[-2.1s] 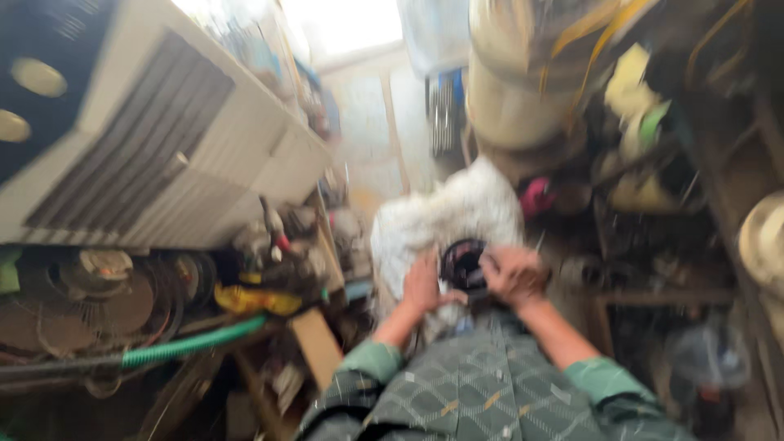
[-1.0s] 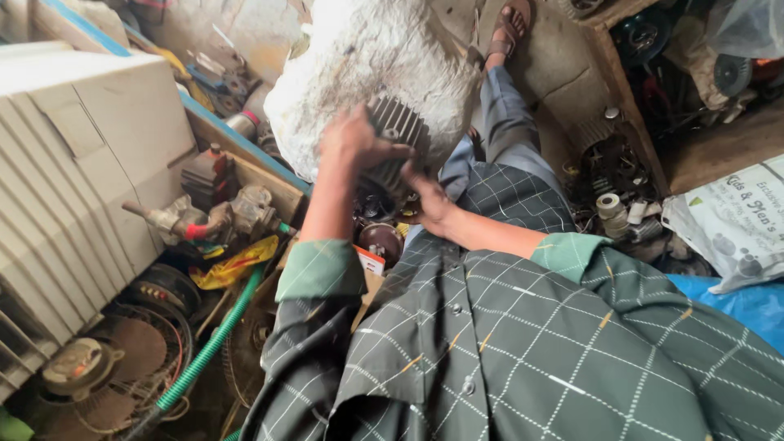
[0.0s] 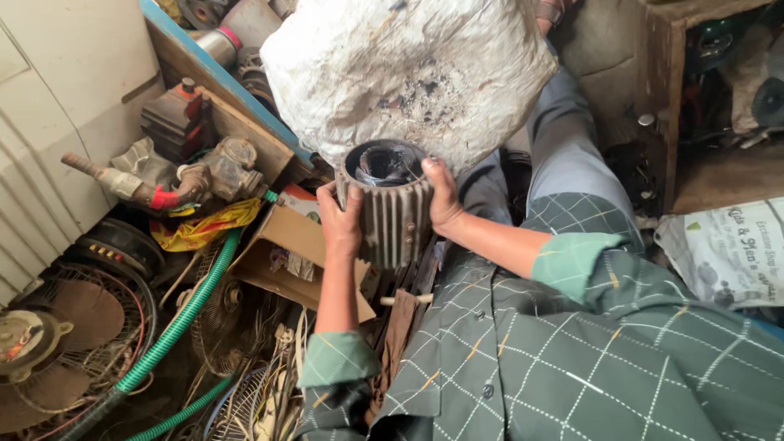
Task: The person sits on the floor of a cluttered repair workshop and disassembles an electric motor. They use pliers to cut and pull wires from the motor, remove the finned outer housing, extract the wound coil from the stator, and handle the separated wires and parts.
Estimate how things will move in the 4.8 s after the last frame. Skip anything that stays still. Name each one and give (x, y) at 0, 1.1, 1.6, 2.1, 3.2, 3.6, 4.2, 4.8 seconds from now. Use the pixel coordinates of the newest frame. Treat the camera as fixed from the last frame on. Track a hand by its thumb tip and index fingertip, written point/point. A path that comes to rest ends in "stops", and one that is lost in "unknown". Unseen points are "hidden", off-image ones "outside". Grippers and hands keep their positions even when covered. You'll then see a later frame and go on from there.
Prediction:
finned electric motor housing: (386, 202) (409, 155) (410, 151) (441, 160) (432, 191) (435, 184) (411, 160) (412, 151)
left hand: (357, 187)/(338, 183) (433, 202)/(342, 143) (440, 199)/(341, 140) (471, 205)/(360, 162) (435, 213)/(388, 195) (431, 218)/(394, 203) (428, 165)/(409, 148) (386, 169)/(363, 133)
right hand: (432, 163)/(417, 157) (449, 176)/(403, 84) unknown

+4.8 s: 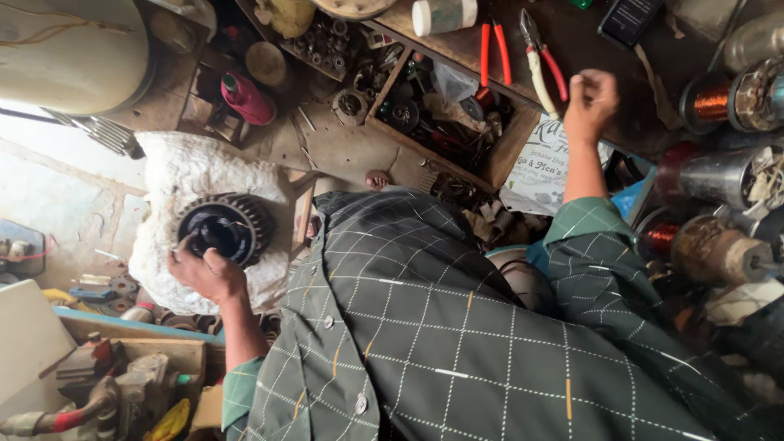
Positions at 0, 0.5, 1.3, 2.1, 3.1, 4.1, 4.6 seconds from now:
black smartphone: (630, 18) (630, 18) (630, 18) (630, 18) (630, 18) outside outside
left hand: (211, 248)/(185, 238) (237, 219)/(172, 245) (247, 221)/(175, 253) (254, 224)/(179, 256) (257, 224)/(183, 247) (258, 228)/(182, 255) (255, 228)/(184, 254)
right hand: (574, 66)/(585, 61) (606, 40)/(665, 3) (608, 49)/(644, 14) (621, 31)/(666, 11) (625, 30)/(673, 13) outside (587, 30)/(607, 12)

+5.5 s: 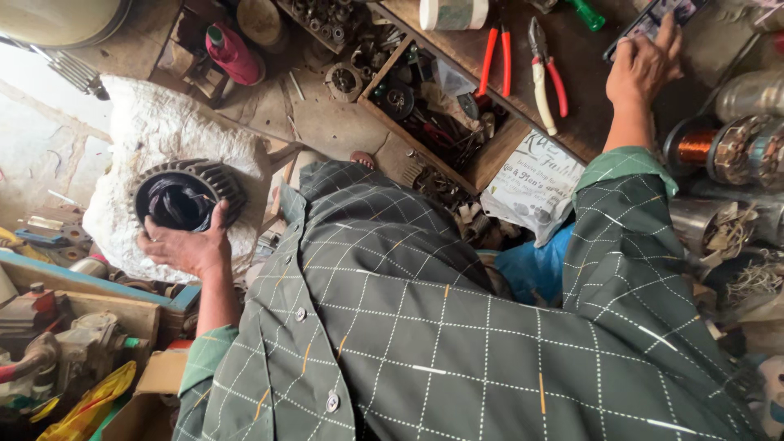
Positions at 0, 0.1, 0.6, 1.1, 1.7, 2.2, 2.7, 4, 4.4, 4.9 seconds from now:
finned electric motor housing: (187, 196) (189, 198) (185, 197) (185, 199) (184, 198) (185, 198) (186, 197) (197, 180) (194, 182) (209, 175)
pliers with red and cream handles: (545, 74) (545, 74) (545, 74) (545, 74) (545, 74) (545, 74) (545, 74) (210, 156) (224, 150) (242, 152)
left hand: (225, 204)/(143, 221) (224, 203)/(139, 220) (221, 205)/(137, 222) (219, 205)/(132, 225) (219, 212)/(135, 224) (222, 209)/(137, 224) (225, 204)/(142, 222) (128, 170)/(127, 179) (115, 163)/(101, 169) (130, 163)/(127, 169)
right hand: (626, 29)/(623, 31) (631, 23)/(621, 35) (670, 20)/(661, 23) outside outside outside (554, 75)/(582, 65) (250, 148)/(241, 160) (269, 155)/(253, 149) (266, 154)/(243, 146)

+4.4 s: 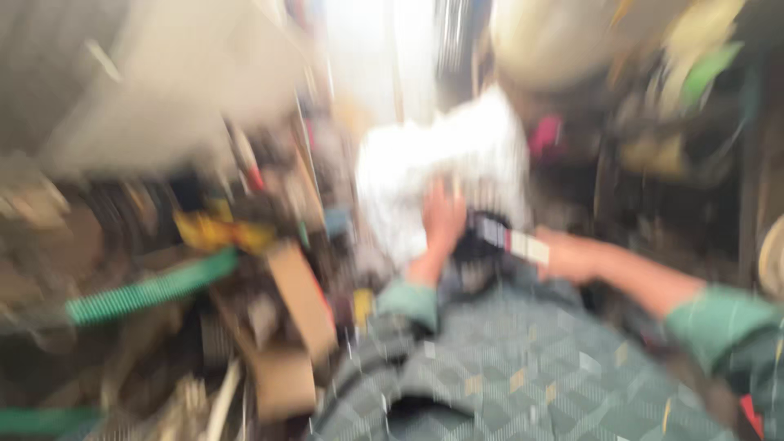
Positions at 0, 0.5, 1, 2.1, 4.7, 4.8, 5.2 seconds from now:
finned electric motor housing: (480, 239) (479, 238) (480, 231) (498, 233) hidden hidden (470, 228)
pliers with red and cream handles: (517, 243) (524, 255) (522, 254) (526, 264) (526, 265) (520, 274) (510, 283)
bundle of dark coil wires: hidden hidden hidden hidden (523, 223) (515, 231) (495, 236)
left hand: (461, 182)/(441, 168) (458, 183)/(443, 176) (458, 187)/(453, 181) (468, 186)/(459, 190) unknown
right hand: (537, 278)/(532, 262) (533, 272)/(526, 250) (524, 257)/(531, 235) (545, 278)/(536, 259) (531, 275)/(528, 257) (528, 284)/(527, 267) (524, 305)/(508, 287)

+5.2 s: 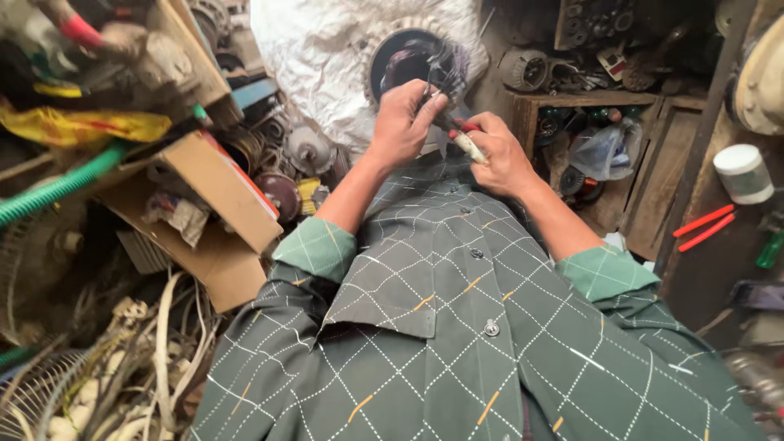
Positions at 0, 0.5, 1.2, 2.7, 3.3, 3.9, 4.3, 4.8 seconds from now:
pliers with red and cream handles: (461, 135) (469, 161) (491, 134) (450, 130) (457, 140) (417, 63) (411, 31) (428, 52)
bundle of dark coil wires: (441, 76) (438, 88) (411, 104) (411, 93) (377, 81) (341, 22) (354, 35) (352, 38)
left hand: (445, 94)/(440, 99) (442, 102)/(428, 112) (412, 134)/(387, 102) (442, 120)/(420, 108) (370, 133)/(359, 131) (372, 65)/(366, 61) (371, 71)/(363, 62) (371, 78)/(365, 71)
right hand: (476, 158)/(458, 140) (486, 193)/(457, 169) (518, 162)/(472, 143) (466, 156)/(456, 134) (479, 185)/(448, 140) (442, 84)/(429, 59) (439, 70)/(429, 47) (442, 88)/(439, 55)

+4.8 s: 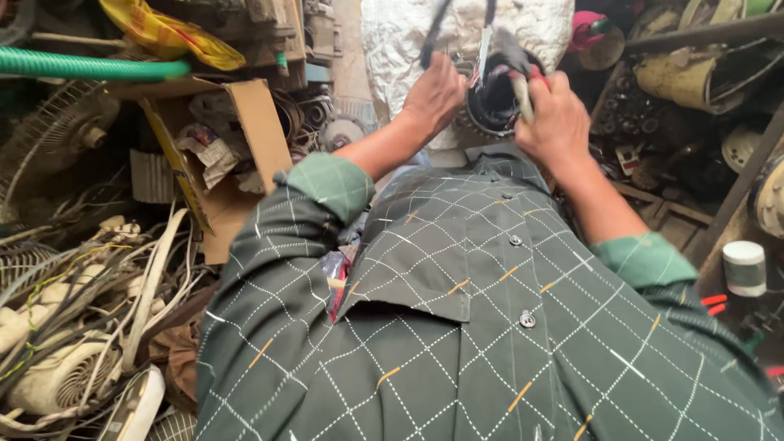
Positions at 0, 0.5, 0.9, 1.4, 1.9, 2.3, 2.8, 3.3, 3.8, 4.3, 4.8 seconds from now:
pliers with red and cream handles: (521, 80) (523, 33) (549, 119) stops
bundle of dark coil wires: (451, 49) (465, 1) outside outside outside outside (425, 25) (456, 30) (450, 30) (456, 88) (477, 51)
left hand: (454, 88)/(449, 82) (455, 85)/(452, 79) (474, 64)/(468, 59) outside/(365, 12) outside/(367, 39) outside/(395, 25) (412, 40)/(413, 34) (447, 43)/(425, 65) (427, 32)/(436, 75) (470, 106)/(447, 101) (451, 69)/(427, 91)
right hand: (520, 116)/(528, 86) (487, 45)/(518, 29) outside outside outside outside (461, 51)/(444, 34) (499, 18)/(480, 16) (481, 39)/outside (494, 95)/(470, 64) (551, 62)/outside

